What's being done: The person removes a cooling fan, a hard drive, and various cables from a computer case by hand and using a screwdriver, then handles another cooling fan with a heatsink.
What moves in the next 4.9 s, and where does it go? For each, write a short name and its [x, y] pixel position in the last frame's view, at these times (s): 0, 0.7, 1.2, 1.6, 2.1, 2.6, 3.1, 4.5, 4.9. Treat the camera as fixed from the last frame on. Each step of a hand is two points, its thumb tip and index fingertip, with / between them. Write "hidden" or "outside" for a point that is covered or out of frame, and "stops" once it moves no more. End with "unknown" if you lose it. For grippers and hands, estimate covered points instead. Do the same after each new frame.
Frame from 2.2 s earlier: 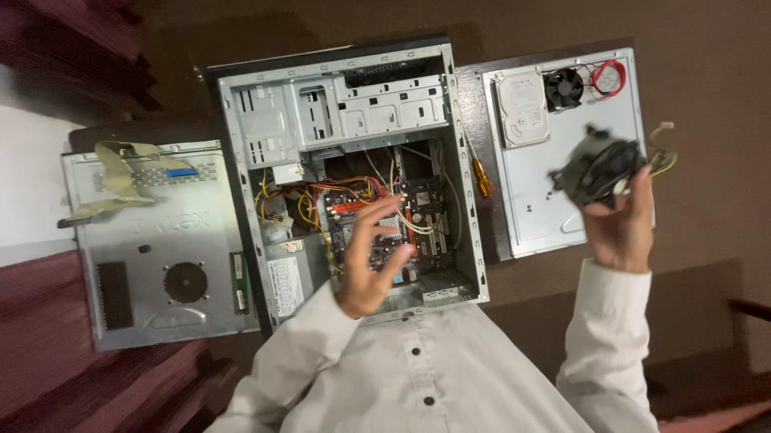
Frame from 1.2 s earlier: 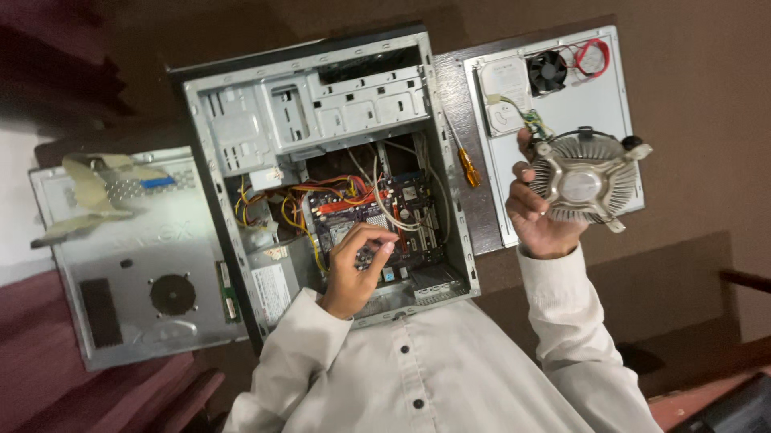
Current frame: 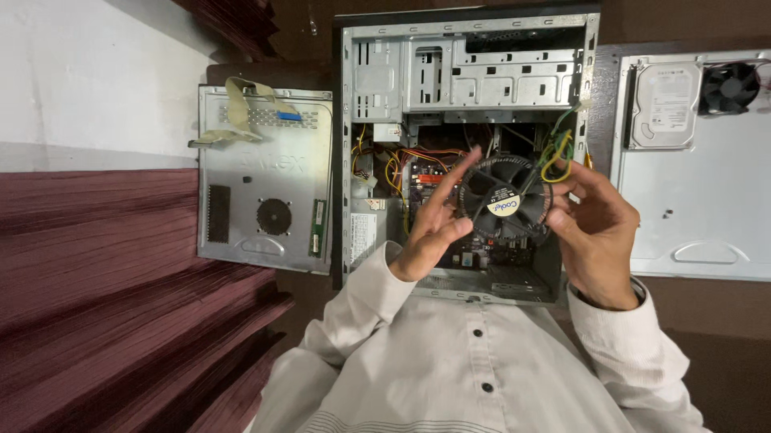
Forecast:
black CPU cooling fan with aluminium heatsink and wires: [505, 198] [488, 228] [487, 249] [486, 258] [482, 254] [453, 234] [396, 268] [353, 251] [355, 251]
left hand: [470, 223]/[475, 157] [465, 229]/[484, 184] [468, 236]/[489, 205] [470, 239]/[497, 211] [472, 231]/[498, 213] [451, 216]/[461, 201] [388, 240]/[414, 223] [321, 223]/[321, 216] [334, 225]/[327, 218]
right hand: [553, 214]/[568, 167] [519, 235]/[532, 205] [545, 191]/[552, 179] [517, 207]/[547, 204] [514, 219]/[532, 213] [477, 199]/[469, 184] [418, 236]/[419, 222] [370, 206]/[370, 195] [365, 213]/[371, 195]

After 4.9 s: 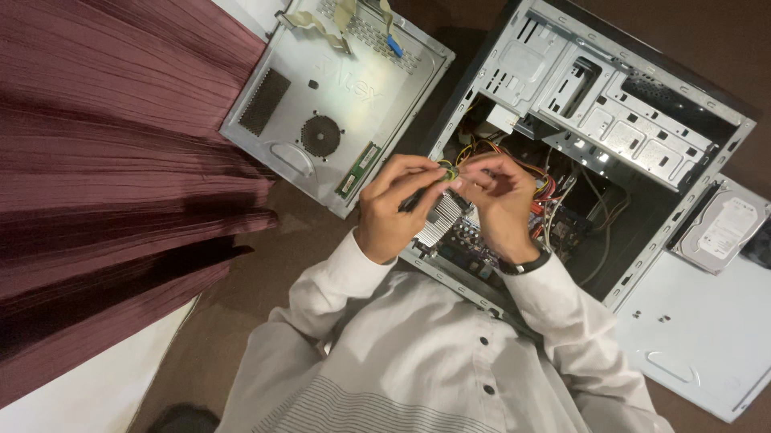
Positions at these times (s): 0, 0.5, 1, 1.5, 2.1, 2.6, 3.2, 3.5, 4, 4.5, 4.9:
left hand: [447, 179]/[447, 169] [421, 175]/[423, 169] [430, 178]/[431, 173] [423, 171]/[422, 167] [439, 187]/[424, 165] [433, 180]/[420, 132] [422, 178]/[430, 170] [435, 183]/[435, 171] [448, 193]/[454, 190] [439, 179]/[440, 174] [447, 186]/[453, 178]
right hand: [451, 181]/[467, 168] [454, 179]/[455, 155] [440, 184]/[443, 184] [457, 184]/[463, 179] [446, 181]/[453, 161] [447, 186]/[452, 170] [443, 193]/[446, 192] [446, 184]/[457, 170] [456, 190]/[452, 184] [465, 196]/[467, 189] [460, 186]/[472, 189]

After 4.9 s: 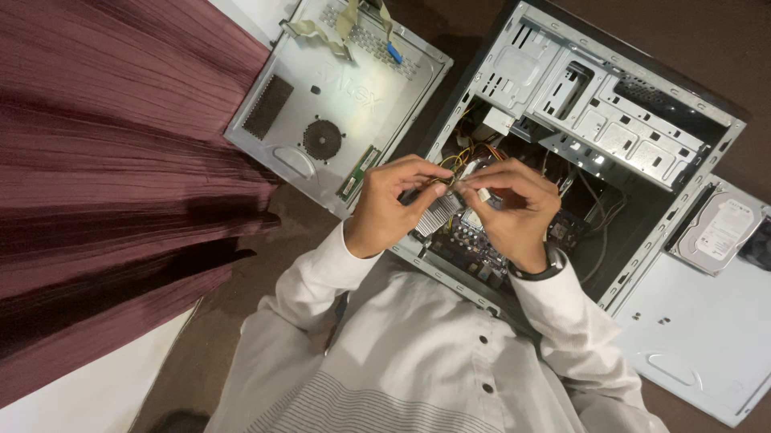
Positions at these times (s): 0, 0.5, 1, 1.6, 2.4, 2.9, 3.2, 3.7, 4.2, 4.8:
black CPU cooling fan with aluminium heatsink and wires: [431, 210] [431, 210] [429, 215] [427, 220] [428, 217] [421, 220] [418, 228] [432, 218] [512, 179] [560, 204]
left hand: [444, 183]/[450, 175] [434, 183]/[437, 176] [442, 193]/[446, 182] [436, 182]/[432, 169] [434, 172]/[422, 165] [415, 167]/[404, 168] [431, 211]/[412, 206] [383, 120]/[359, 138] [236, 396]/[209, 395] [551, 260]/[549, 103]
right hand: [456, 183]/[468, 186] [462, 190]/[465, 187] [446, 193]/[457, 180] [444, 198]/[447, 194] [446, 189]/[449, 192] [439, 213]/[442, 213] [440, 228]/[439, 168] [414, 234]/[418, 186] [461, 191]/[523, 144] [528, 256]/[625, 207]

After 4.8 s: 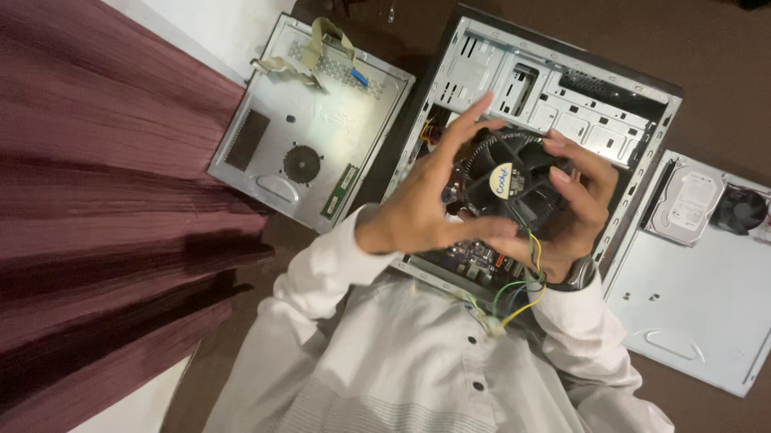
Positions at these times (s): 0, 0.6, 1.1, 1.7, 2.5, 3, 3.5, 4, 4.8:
black CPU cooling fan with aluminium heatsink and wires: [508, 183] [476, 179] [493, 217] [490, 213] [487, 213] [493, 206] [528, 202] [519, 218] [521, 232]
left hand: [509, 235]/[487, 97] [495, 220]/[465, 128] [477, 247]/[513, 178] [502, 273]/[500, 167] [485, 259]/[494, 170] [457, 200]/[491, 172] [525, 269]/[495, 146] [526, 281]/[497, 179] [451, 253]/[485, 203]
right hand: [491, 236]/[560, 176] [503, 227]/[528, 215] [547, 232]/[557, 219] [544, 221]/[556, 220] [539, 228]/[547, 229] [539, 211]/[552, 202] [583, 227]/[599, 216] [549, 267]/[563, 259] [560, 260]/[583, 268]

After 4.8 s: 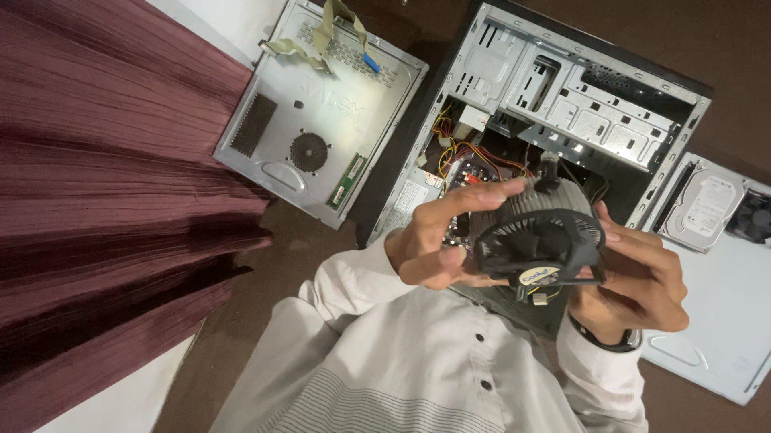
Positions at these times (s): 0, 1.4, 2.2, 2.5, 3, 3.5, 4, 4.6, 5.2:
black CPU cooling fan with aluminium heatsink and wires: [537, 235] [509, 251] [533, 192] [527, 192] [525, 206] [515, 230] [517, 235] stops
left hand: [462, 253]/[502, 203] [452, 253]/[437, 213] [538, 258]/[503, 119] [535, 249]/[529, 139] [528, 248]/[543, 184] [530, 284]/[549, 223] [533, 293]/[547, 228] [541, 308]/[554, 238] [521, 292]/[548, 229]
right hand: [576, 265]/[600, 275] [547, 299]/[572, 321] [575, 220]/[594, 217] [549, 234]/[567, 231] [541, 248]/[568, 248] [540, 285]/[569, 286] [545, 292]/[554, 292] [573, 302]/[554, 286] [570, 279]/[546, 286]

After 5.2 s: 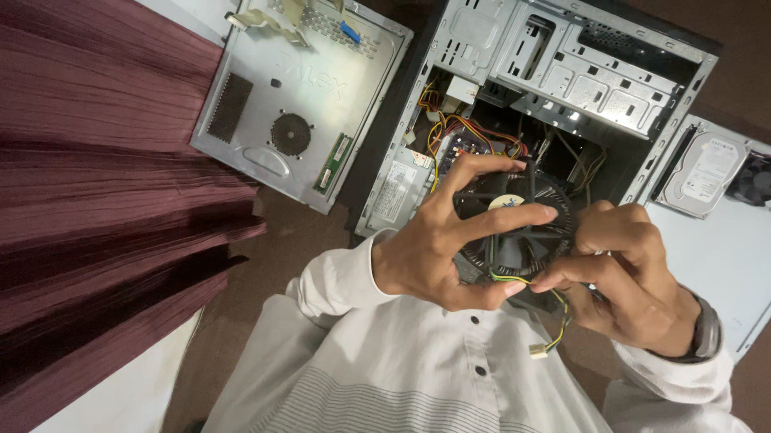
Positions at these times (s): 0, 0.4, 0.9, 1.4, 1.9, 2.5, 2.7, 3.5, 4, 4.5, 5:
black CPU cooling fan with aluminium heatsink and wires: [514, 225] [510, 226] [513, 232] [510, 234] [512, 232] [509, 193] [524, 183] [506, 233] [509, 249] [521, 256] [531, 246]
left hand: [516, 281]/[543, 214] [523, 276]/[537, 216] [515, 288]/[544, 219] [519, 301]/[543, 217] [522, 286]/[544, 223] [502, 240]/[493, 164] [523, 244]/[512, 161] [505, 233]/[504, 230] [524, 248]/[561, 213] [498, 203]/[512, 185] [518, 239]/[553, 247]
right hand: [567, 263]/[542, 272] [552, 266]/[541, 275] [554, 268]/[556, 264] [549, 279]/[549, 274] [557, 268]/[550, 277] [538, 286]/[559, 152] [538, 228]/[564, 131] [519, 241]/[486, 202] [515, 276]/[509, 255] [545, 287]/[507, 224] [526, 260]/[515, 229]

